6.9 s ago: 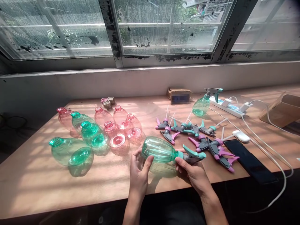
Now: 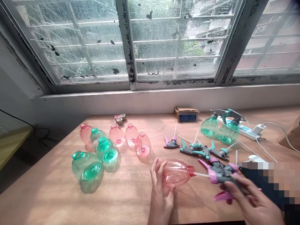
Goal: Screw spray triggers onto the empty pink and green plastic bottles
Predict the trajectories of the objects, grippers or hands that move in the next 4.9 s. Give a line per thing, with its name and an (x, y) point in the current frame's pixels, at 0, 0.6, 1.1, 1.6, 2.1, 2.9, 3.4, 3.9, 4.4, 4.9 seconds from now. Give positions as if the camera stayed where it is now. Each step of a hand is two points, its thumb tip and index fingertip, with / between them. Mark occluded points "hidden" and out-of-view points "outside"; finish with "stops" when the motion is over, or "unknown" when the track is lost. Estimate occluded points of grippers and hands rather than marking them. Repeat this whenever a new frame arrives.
pink plastic bottle: (175, 173) (163, 173) (165, 164) (163, 165) (163, 165) (167, 165) (169, 165) (164, 170) (164, 170) (166, 168)
pink and grey spray trigger: (225, 182) (192, 184) (191, 183) (191, 183) (192, 181) (193, 181) (195, 179) (192, 182) stops
left hand: (170, 183)/(166, 163) (162, 170)/(148, 161) (164, 174)/(152, 161) (155, 169)/(144, 161) (160, 172)/(148, 161) (160, 173)/(150, 159) (164, 175)/(153, 159) (165, 175)/(151, 160) (163, 174)/(151, 161) (167, 177)/(152, 159)
right hand: (214, 187)/(221, 183) (182, 179)/(183, 179) (178, 180)/(181, 175) (177, 180)/(178, 177) (179, 177)/(180, 174) (181, 176)/(182, 173) (184, 175)/(184, 174) (181, 178)/(181, 176) (181, 179)/(181, 177) (182, 175)/(183, 174)

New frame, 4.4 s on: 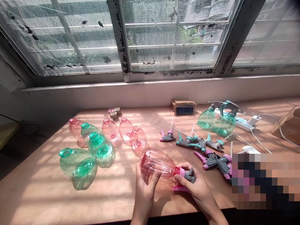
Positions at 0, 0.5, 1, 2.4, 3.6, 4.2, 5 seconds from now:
left hand: (158, 168)/(146, 155) (162, 171)/(147, 153) (162, 171)/(148, 153) (148, 163)/(148, 152) (164, 171)/(148, 154) (162, 170)/(147, 155) (160, 169)/(147, 154)

